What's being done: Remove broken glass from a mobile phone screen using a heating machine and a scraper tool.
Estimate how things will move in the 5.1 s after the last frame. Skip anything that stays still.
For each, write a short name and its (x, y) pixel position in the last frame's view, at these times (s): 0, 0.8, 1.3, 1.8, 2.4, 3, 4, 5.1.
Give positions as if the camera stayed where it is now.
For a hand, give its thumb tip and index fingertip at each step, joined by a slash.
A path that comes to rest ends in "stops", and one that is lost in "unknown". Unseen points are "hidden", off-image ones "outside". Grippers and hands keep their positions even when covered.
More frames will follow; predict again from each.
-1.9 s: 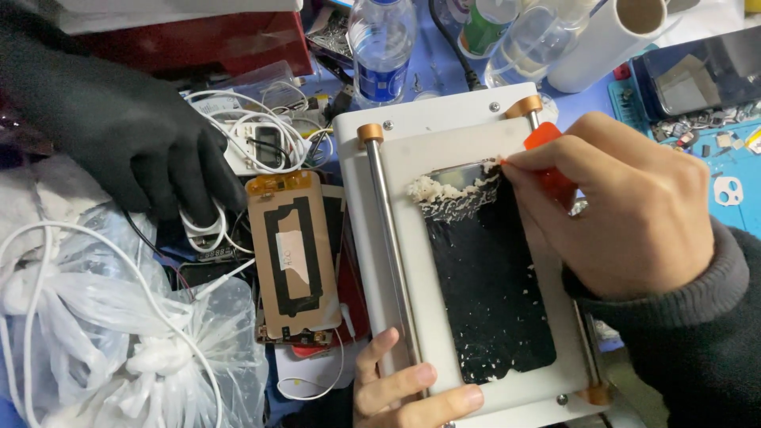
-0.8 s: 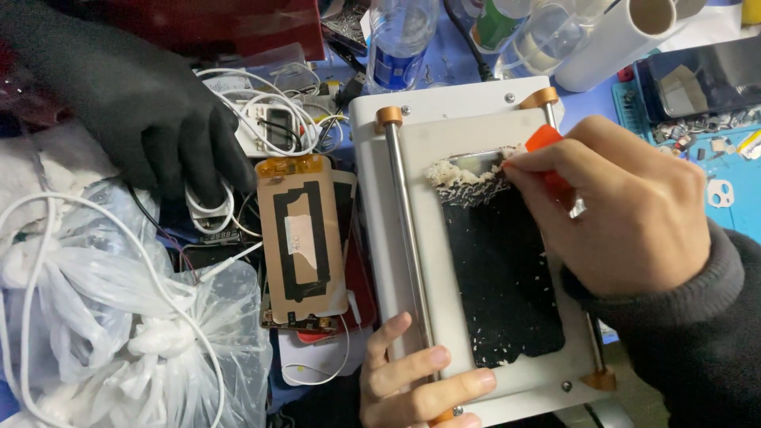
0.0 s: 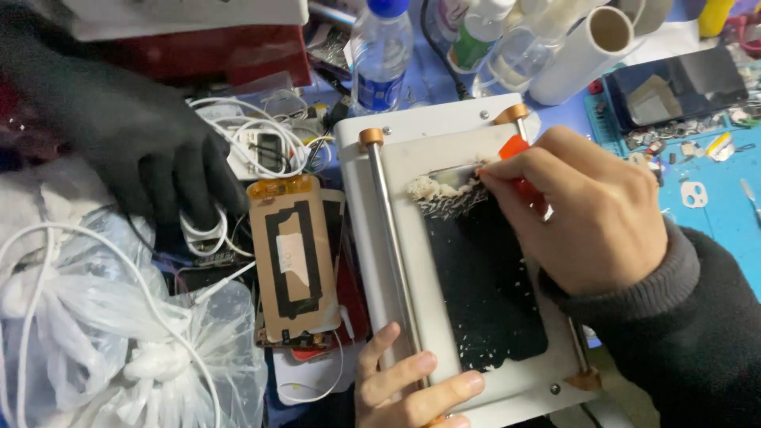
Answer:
red plastic scraper: (522, 170) (530, 194) (541, 214) (521, 190) (537, 205) (525, 188) (507, 181) (499, 180)
clump of whitish glue residue: (440, 190) (457, 185) (455, 188) (447, 192) (451, 191) (443, 194) (437, 191) (436, 191)
left hand: (467, 421)/(467, 409) (455, 387)/(460, 376) (467, 401)/(467, 386) outside/(471, 414) outside/(471, 417) outside/(468, 418) (469, 427)/(465, 417) outside/(465, 420)
right hand: (491, 186)/(505, 176) (504, 216)/(514, 199) (515, 229)/(518, 216) (492, 206)/(501, 192) (500, 213)/(507, 201) (495, 206)/(502, 194) (479, 198)/(487, 187) (471, 196)/(485, 185)

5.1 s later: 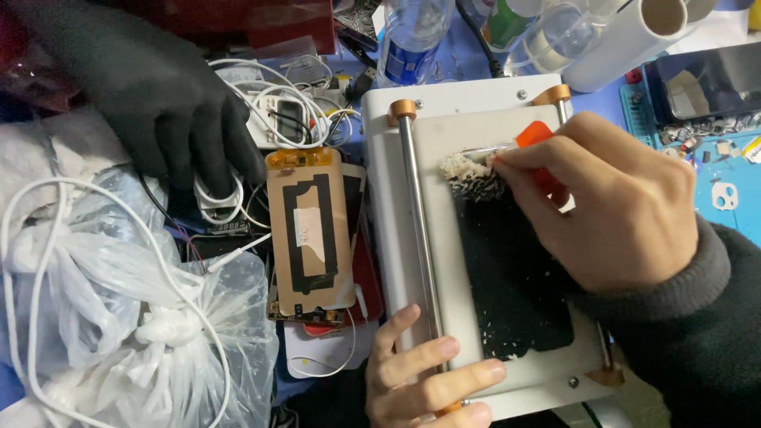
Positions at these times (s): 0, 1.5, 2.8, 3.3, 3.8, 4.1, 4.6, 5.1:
red plastic scraper: (541, 158) (545, 178) (529, 169) (543, 184) (549, 205) (534, 181) (547, 209) (534, 185)
left hand: (486, 421)/(484, 405) (484, 422)/(485, 406) outside/(484, 406) outside/(485, 405) outside/(485, 406) (480, 426)/(483, 402) outside/(486, 403) outside/(485, 407)
right hand: (508, 174)/(524, 163) (508, 188)/(520, 172) (498, 185)/(506, 166) (514, 201)/(520, 181) (513, 218)/(523, 199) (500, 202)/(507, 185) (508, 219)/(515, 200) (499, 200)/(509, 181)

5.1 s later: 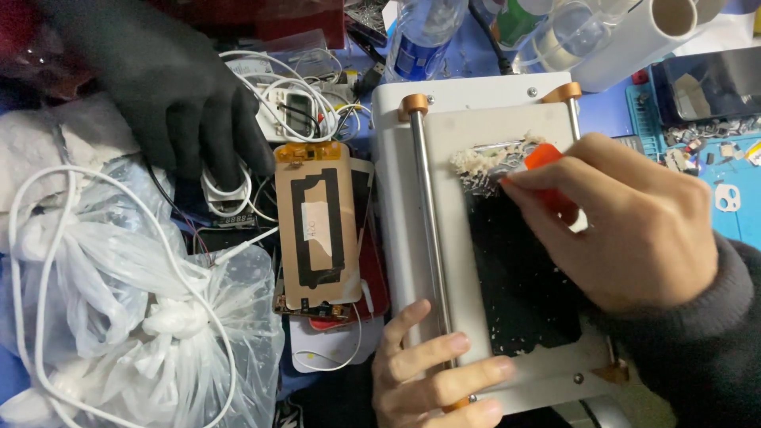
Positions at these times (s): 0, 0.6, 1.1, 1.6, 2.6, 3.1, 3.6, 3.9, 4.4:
red plastic scraper: (549, 180) (551, 171) (567, 185) (566, 175) (553, 166) (562, 200) (530, 185) (544, 201) (512, 171)
clump of whitish glue residue: (485, 160) (481, 163) (491, 160) (492, 156) (489, 157) (490, 151) (490, 151) (490, 151) (467, 155)
left hand: outside/(495, 402) (492, 418)/(492, 403) (490, 394)/(488, 381) (500, 393)/(495, 374) (495, 414)/(495, 393) (496, 419)/(498, 398) (495, 422)/(496, 392) (492, 426)/(497, 394) (491, 422)/(490, 393)
right hand: (513, 194)/(524, 175) (518, 189)/(530, 171) (530, 202)/(539, 183) (533, 194)/(541, 176) (516, 188)/(526, 170) (520, 215)/(525, 192) (500, 200)/(507, 183) (509, 214)/(516, 196) (484, 189)/(492, 173)

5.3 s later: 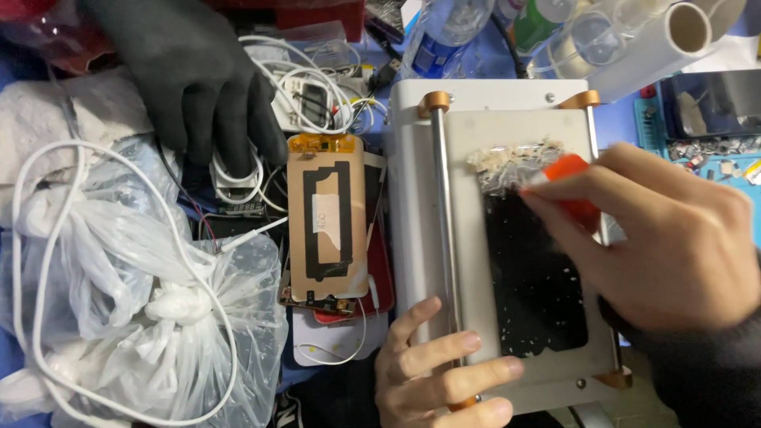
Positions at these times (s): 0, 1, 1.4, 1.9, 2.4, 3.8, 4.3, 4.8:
red plastic scraper: (573, 190) (539, 168) (553, 175) (563, 185) (539, 161) (566, 207) (526, 183) (544, 193)
clump of whitish glue residue: (507, 156) (487, 158) (494, 157) (505, 156) (484, 156) (511, 153) (486, 160) (500, 156)
right hand: (531, 200)/(541, 186) (505, 181)/(516, 165) (519, 193)/(526, 175) (525, 194)/(528, 175) (513, 176)/(526, 162) (524, 218)/(532, 200) (500, 195)/(508, 181) (512, 207)/(519, 193)

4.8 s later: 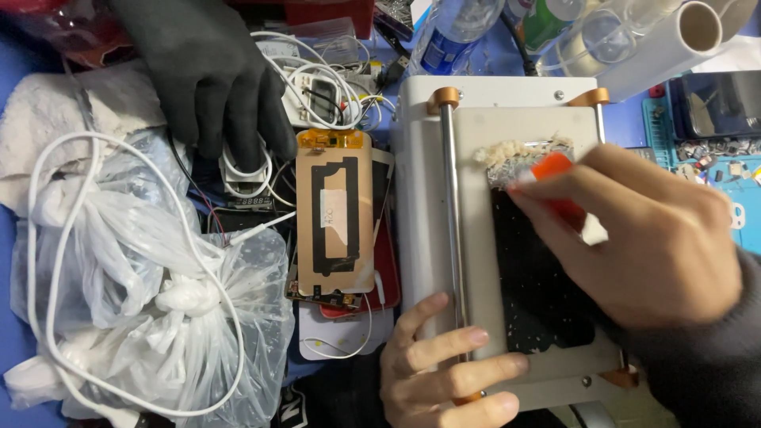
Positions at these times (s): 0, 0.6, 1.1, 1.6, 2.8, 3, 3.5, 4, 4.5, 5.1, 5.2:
red plastic scraper: (558, 189) (537, 170) (567, 190) (549, 184) (521, 173) (551, 199) (518, 162) (531, 159) (534, 153) (537, 174) (524, 158)
clump of whitish glue residue: (514, 151) (497, 153) (515, 149) (509, 149) (484, 157) (513, 153) (480, 149) (491, 145) (489, 151) (498, 160) (490, 149)
left hand: (509, 422)/(509, 393) (515, 417)/(509, 395) (506, 425)/(512, 396) outside/(512, 395) (514, 408)/(506, 396) (512, 421)/(512, 397) (517, 411)/(506, 393) (508, 422)/(509, 390) (514, 405)/(504, 390) (516, 408)/(508, 392) (518, 401)/(508, 391)
right hand: (525, 203)/(532, 189) (506, 184)/(515, 168) (529, 200)/(539, 190) (517, 195)/(524, 176) (495, 188)/(508, 175) (514, 201)/(521, 188) (490, 180)/(503, 167) (501, 174)/(504, 156) (499, 169)/(506, 150) (506, 184)/(513, 169) (498, 173)/(506, 157)

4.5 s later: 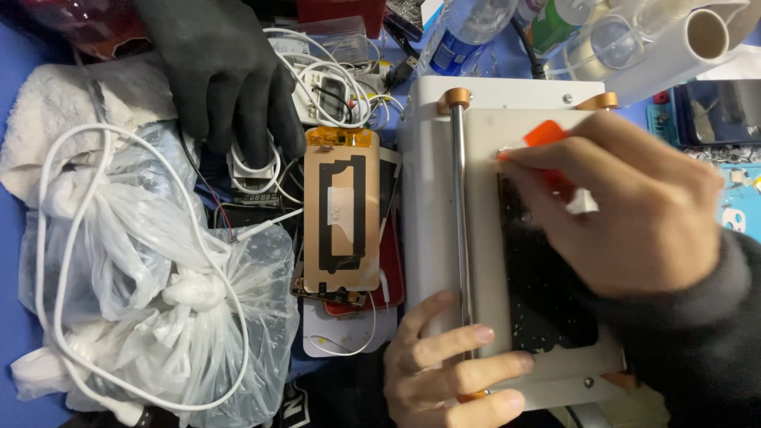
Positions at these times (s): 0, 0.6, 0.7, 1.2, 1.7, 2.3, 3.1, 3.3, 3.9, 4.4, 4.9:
red plastic scraper: (551, 157) (552, 178) (539, 162) (556, 175) (543, 153) (622, 153) (575, 157) (613, 107) outside outside outside
clump of whitish glue residue: (504, 153) (512, 163) (505, 151) (518, 154) (507, 143) (535, 151) (524, 148) (543, 103) outside outside (748, 315)
left hand: (519, 408)/(510, 392) (521, 410)/(514, 395) (523, 404)/(514, 394) (524, 418)/(519, 395) outside/(518, 396) (524, 411)/(514, 389) (522, 411)/(513, 399) (519, 407)/(510, 398) outside/(547, 410) outside (673, 307)/(740, 278)
right hand: (514, 171)/(522, 152) (519, 187)/(527, 172) (512, 175)/(521, 160) (521, 185)/(532, 171) (514, 168)/(527, 156) (565, 163)/(581, 147) (534, 163)/(544, 147) (574, 120)/(589, 108) outside outside outside

